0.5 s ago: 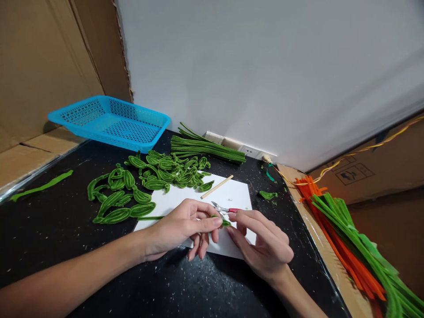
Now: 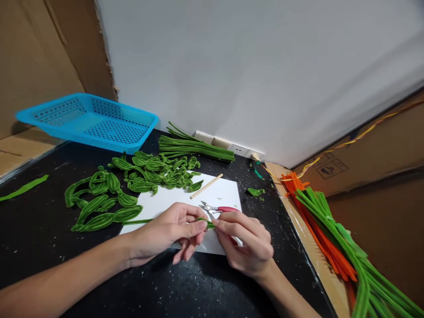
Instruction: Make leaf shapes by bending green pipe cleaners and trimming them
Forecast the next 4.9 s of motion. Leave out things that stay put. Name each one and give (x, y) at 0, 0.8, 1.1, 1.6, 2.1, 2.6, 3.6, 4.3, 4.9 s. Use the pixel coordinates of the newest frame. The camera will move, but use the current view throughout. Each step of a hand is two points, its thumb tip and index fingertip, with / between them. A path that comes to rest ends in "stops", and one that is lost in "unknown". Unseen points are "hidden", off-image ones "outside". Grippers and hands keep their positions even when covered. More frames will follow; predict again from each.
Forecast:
small green pipe cleaner leaf: (207, 224) (206, 218) (205, 220) (201, 221) (197, 213) (200, 212) (206, 215) (203, 207) (203, 208)
left hand: (216, 225)/(206, 234) (215, 220)/(207, 231) (212, 225)/(205, 230) (207, 222)/(204, 231) (205, 223)/(200, 224) (212, 216)/(203, 221) (214, 214)/(203, 226) (206, 205)/(204, 214) (206, 205)/(202, 218)
right hand: (217, 224)/(212, 227) (215, 225)/(211, 225) (214, 223)/(217, 233) (210, 220)/(210, 232) (209, 226)/(200, 219) (217, 228)/(206, 219) (216, 225)/(209, 223) (228, 208)/(226, 198) (231, 202)/(227, 193)

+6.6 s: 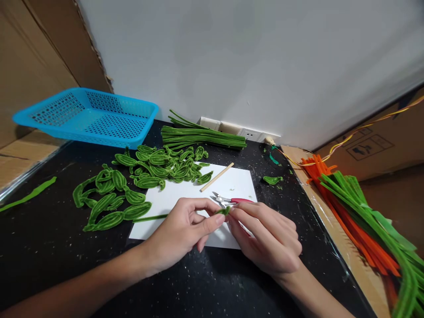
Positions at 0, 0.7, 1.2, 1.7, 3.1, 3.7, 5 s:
left hand: (233, 217)/(225, 222) (230, 217)/(222, 224) (231, 217)/(222, 224) (230, 221)/(219, 227) (223, 212)/(216, 220) (228, 214)/(214, 223) (213, 229)/(212, 242)
right hand: (232, 216)/(229, 214) (230, 219)/(228, 219) (230, 216)/(226, 216) (227, 220)/(228, 229) (226, 216)/(218, 211) (229, 218)/(221, 209) (219, 219)/(226, 242)

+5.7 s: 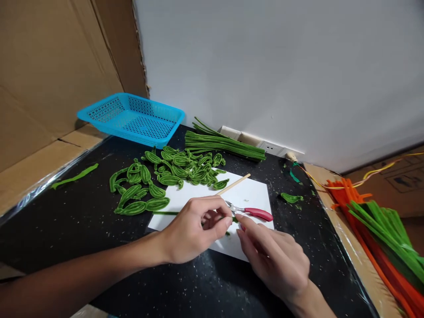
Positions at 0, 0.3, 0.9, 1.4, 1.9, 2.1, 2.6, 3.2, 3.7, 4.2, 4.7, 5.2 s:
small green pipe cleaner leaf: (234, 219) (236, 235) (235, 232) (235, 229) (230, 227) (226, 226) (226, 226) (227, 225) (225, 222) (231, 220) (237, 218) (234, 227)
left hand: (233, 221)/(229, 229) (241, 239)/(230, 241) (225, 234)/(221, 246) (240, 225)/(231, 236) (247, 231)/(234, 237) (236, 231)/(232, 240) (229, 233)/(230, 242) (244, 228)/(233, 237) (234, 226)/(232, 233) (233, 228)/(235, 235) (241, 220)/(231, 234) (229, 231)/(221, 246)
right hand: (242, 230)/(236, 219) (243, 236)/(233, 236) (230, 226)/(240, 249) (244, 232)/(235, 230) (243, 236)/(235, 238) (236, 231)/(236, 245) (236, 223)/(238, 247) (242, 235)/(236, 232) (236, 224)/(232, 237) (236, 225)/(237, 239) (244, 224)/(241, 231) (237, 228)/(239, 244)

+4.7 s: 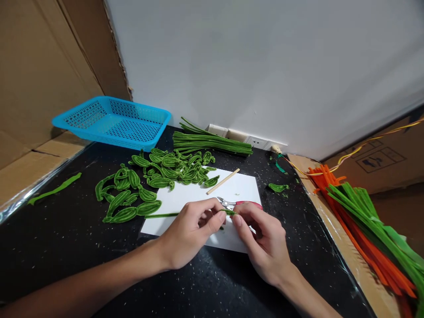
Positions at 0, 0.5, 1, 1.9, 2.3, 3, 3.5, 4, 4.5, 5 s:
small green pipe cleaner leaf: (228, 212) (226, 221) (228, 219) (228, 216) (226, 222) (225, 214) (226, 215) (229, 214) (229, 211) (230, 219)
left hand: (231, 213)/(223, 228) (222, 225)/(215, 241) (227, 221)/(220, 234) (220, 224)/(218, 237) (218, 230)/(211, 245) (229, 216)/(221, 230) (231, 215)/(224, 227) (229, 211)/(220, 225) (224, 206)/(225, 221) (228, 213)/(225, 235)
right hand: (234, 217)/(232, 224) (229, 221)/(232, 237) (233, 221)/(237, 234) (227, 221)/(226, 224) (223, 226)/(221, 231) (227, 216)/(223, 211) (228, 217)/(225, 216) (230, 215)/(227, 212) (234, 211)/(232, 208) (231, 216)/(230, 221)

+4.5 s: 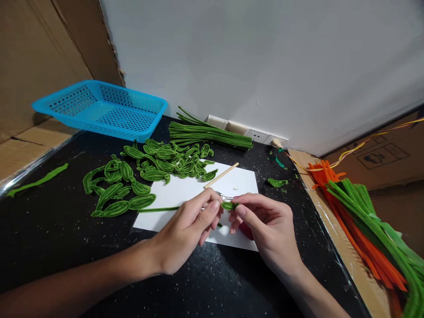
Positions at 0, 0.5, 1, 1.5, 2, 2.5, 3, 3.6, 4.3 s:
small green pipe cleaner leaf: (228, 206) (228, 214) (226, 210) (226, 213) (230, 216) (227, 212) (227, 213) (224, 211) (223, 218)
left hand: (223, 201)/(223, 216) (227, 209)/(223, 231) (227, 203)/(224, 227) (234, 215)/(224, 231) (234, 222)/(219, 232) (223, 219)/(223, 210) (220, 217)/(220, 221) (216, 210)/(212, 221) (225, 220)/(213, 233)
right hand: (233, 206)/(231, 204) (229, 212)/(228, 217) (232, 214)/(228, 209) (232, 217)/(224, 216) (230, 219)/(230, 224) (231, 213)/(228, 217) (230, 214)/(230, 222) (229, 215)/(226, 217) (226, 224)/(222, 221)

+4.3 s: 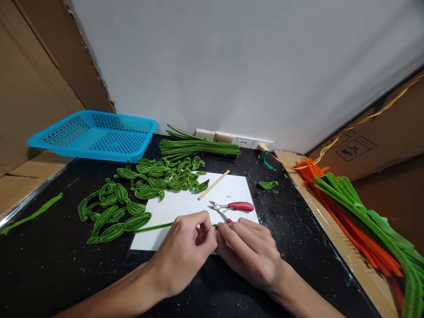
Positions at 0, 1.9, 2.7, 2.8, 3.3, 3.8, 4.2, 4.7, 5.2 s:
small green pipe cleaner leaf: (215, 227) (233, 210) hidden hidden hidden hidden hidden hidden hidden
long cut green pipe cleaner piece: (164, 225) (164, 225) (164, 225) (164, 225) (181, 223) (162, 248) (176, 232) (193, 214) (194, 216)
left hand: (218, 229)/(207, 244) (210, 234)/(222, 219) (173, 170)/(164, 163) (165, 165)/(155, 154) (191, 226)/(189, 220) (191, 215)/(184, 222) (198, 209)/(199, 212) (195, 208)/(194, 213) (196, 209)/(196, 211)
right hand: (220, 233)/(214, 231) (232, 207)/(234, 219) (233, 206)/(237, 222) (231, 208)/(235, 222) (212, 232)/(208, 231) (214, 226)/(207, 228) (215, 164)/(209, 161) (194, 138)/(196, 134) (194, 141)/(196, 136)

